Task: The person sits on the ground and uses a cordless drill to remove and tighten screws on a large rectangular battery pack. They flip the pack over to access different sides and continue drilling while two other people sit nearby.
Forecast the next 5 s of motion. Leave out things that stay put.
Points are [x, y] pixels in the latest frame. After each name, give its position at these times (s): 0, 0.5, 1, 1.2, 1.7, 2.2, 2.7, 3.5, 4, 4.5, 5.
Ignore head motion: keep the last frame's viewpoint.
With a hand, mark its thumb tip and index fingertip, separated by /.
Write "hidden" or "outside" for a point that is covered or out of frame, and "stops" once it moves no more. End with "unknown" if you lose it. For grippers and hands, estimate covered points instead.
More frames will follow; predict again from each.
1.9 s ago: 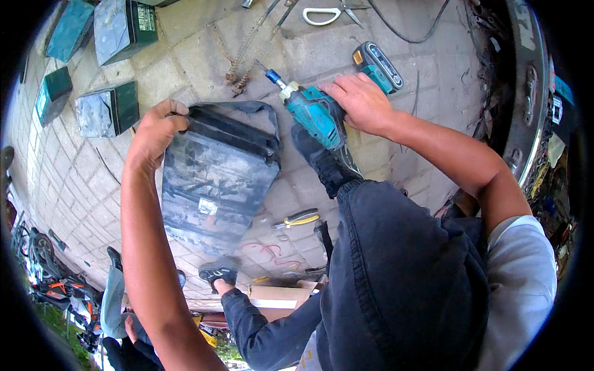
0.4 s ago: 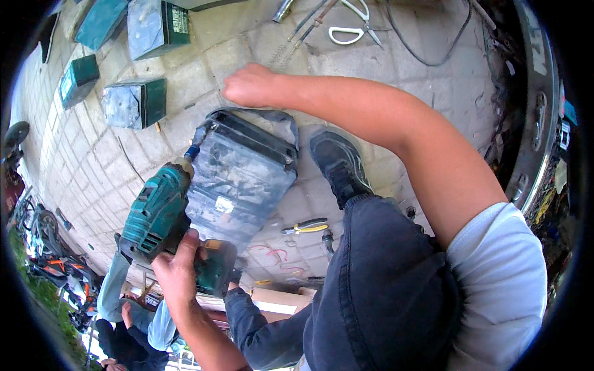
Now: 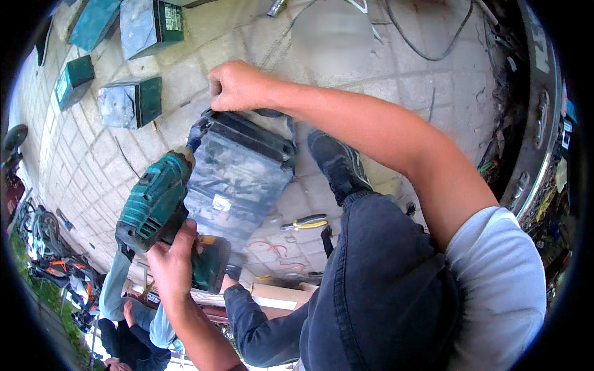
teal cordless drill: [156, 206] [157, 199] [156, 197] [157, 197] [158, 197] [154, 191] stops
left hand: [189, 222]/[186, 223] [191, 216]/[185, 214] [190, 214]/[186, 215] [193, 215]/[185, 213] [194, 213]/[190, 215] [186, 211]/[182, 211] [186, 212]/[175, 204] [180, 211]/[168, 194] [182, 213]/[175, 204] [184, 210]/[179, 202] [182, 208]/[178, 203]
right hand: [218, 103]/[218, 96] [224, 114]/[220, 111] [216, 118]/[218, 118] [216, 118]/[218, 118] [216, 119]/[219, 118] [212, 120]/[217, 116] [215, 117]/[221, 117] [211, 118]/[220, 110] [213, 121]/[222, 110] [224, 122]/[215, 124] [226, 121]/[214, 123]

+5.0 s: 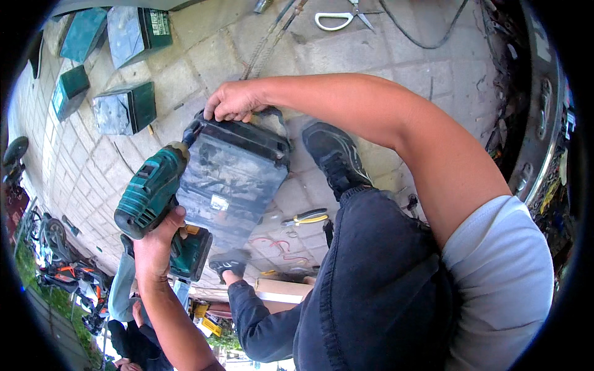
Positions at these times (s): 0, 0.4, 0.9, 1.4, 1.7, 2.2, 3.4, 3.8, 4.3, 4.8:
right hand: [219, 121]/[208, 124] [217, 119]/[208, 123] [218, 119]/[208, 124] [218, 119]/[208, 124] [218, 120]/[207, 123] [218, 121]/[206, 125] [206, 118]/[215, 111] [205, 117]/[213, 110] [205, 119]/[217, 108] [206, 120]/[218, 110]

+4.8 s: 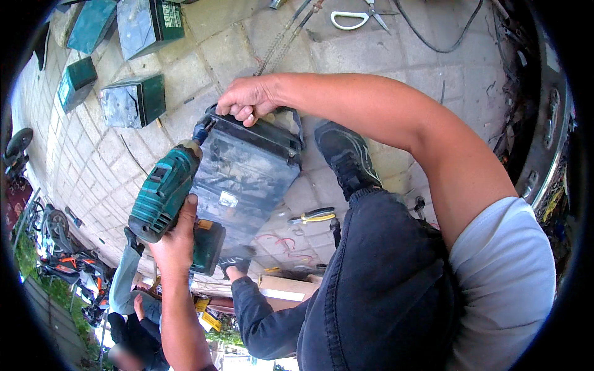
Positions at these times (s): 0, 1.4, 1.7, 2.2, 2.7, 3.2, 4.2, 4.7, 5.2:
teal cordless drill: [166, 195] [172, 193] [170, 190] [167, 185] [146, 254] [154, 335] [240, 270] [186, 252] [179, 251]
large dusty gray battery pack with strap: [242, 176] [242, 176] [241, 176] [243, 171] [223, 202] [223, 202] [220, 198] [224, 205] [223, 212]
left hand: [194, 202]/[184, 196] [199, 204]/[188, 196] [197, 203]/[187, 192] [195, 202]/[186, 188] [208, 297]/[186, 270] [251, 325]/[245, 324] [245, 205]/[247, 197] [226, 210]/[229, 199] [226, 214]/[228, 205]
right hand: [218, 115]/[230, 106] [219, 116]/[230, 107] [218, 116]/[229, 108] [217, 103]/[226, 103] [194, 281]/[177, 248] [196, 334]/[176, 318] [254, 278]/[244, 267] [205, 261]/[193, 248] [194, 261]/[183, 247]

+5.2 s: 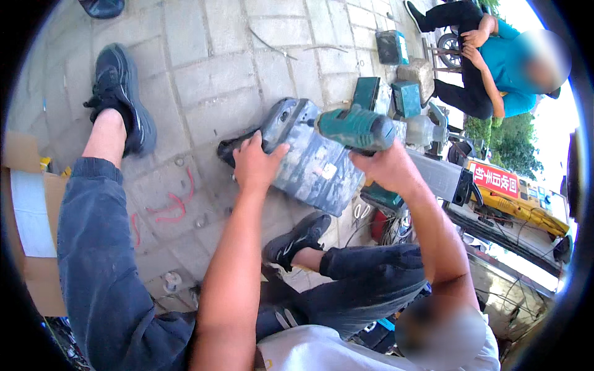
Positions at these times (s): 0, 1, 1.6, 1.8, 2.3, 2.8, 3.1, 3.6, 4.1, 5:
teal cordless drill: [356, 131] [358, 113] [352, 107] [353, 107] [346, 99] [349, 94] [346, 94] [346, 97] [343, 95] [369, 139]
left hand: [286, 149]/[254, 133] [291, 140]/[262, 114] stops
right hand: [355, 153]/[355, 138] [357, 140]/[360, 138] [348, 133]/[352, 133] [348, 134]/[349, 127] [346, 130]/[347, 124] [347, 125]/[350, 126] [344, 124]/[351, 129] [343, 125]/[351, 133] [341, 124]/[349, 130] [356, 170]/[356, 159]

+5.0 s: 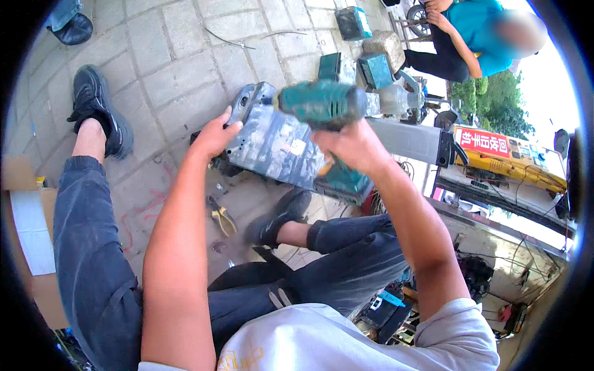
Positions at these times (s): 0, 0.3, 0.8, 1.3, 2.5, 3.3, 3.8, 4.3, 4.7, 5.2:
teal cordless drill: [322, 106] [293, 164] [258, 162] [263, 158] [269, 158] [268, 154] [268, 152] [272, 155] [272, 155] [276, 161]
left hand: [241, 124]/[227, 109] [233, 130]/[224, 129] [234, 130]/[225, 141] [235, 129]/[226, 135] [237, 134]/[224, 136] [231, 144]/[223, 139] [243, 153]/[234, 145] [244, 156]/[232, 146] [243, 155]/[231, 145] [203, 138]/[194, 138]
right hand: [313, 136]/[313, 127] [292, 190]/[291, 170] [266, 186]/[277, 181] [265, 184]/[271, 171] [270, 184]/[273, 168] [271, 182]/[275, 169] [270, 183]/[274, 173] [269, 184]/[271, 173] [269, 182]/[275, 175] [272, 186]/[273, 169]

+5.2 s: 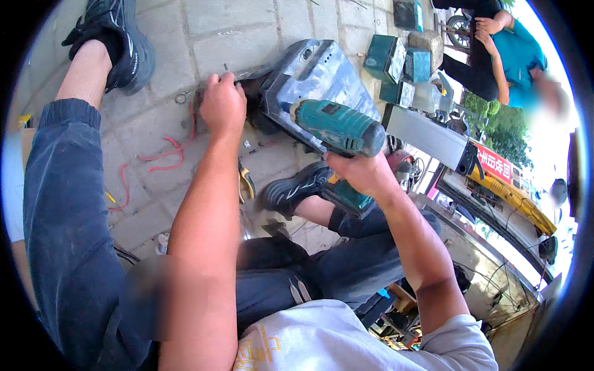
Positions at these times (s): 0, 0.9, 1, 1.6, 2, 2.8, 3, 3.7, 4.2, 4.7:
teal cordless drill: [339, 130] [351, 129] [352, 129] [347, 131] [345, 131] [343, 130] [345, 130] [389, 165] [387, 160] [392, 157]
left hand: [241, 85]/[229, 82] [282, 117]/[274, 111] [273, 117]/[269, 115] [277, 110]/[270, 106] [289, 120]/[272, 105] [288, 119]/[273, 104] [289, 118]/[272, 104] [304, 118]/[267, 109] [308, 112]/[276, 114] [298, 106]/[266, 107]
right hand: [330, 157]/[331, 138] [341, 154]/[343, 148] [341, 153]/[343, 149] [335, 154]/[339, 146] [334, 155]/[336, 146] [332, 154]/[335, 143] [333, 155]/[334, 144] [372, 190]/[373, 175] [367, 186]/[368, 175] [372, 183]/[373, 169]

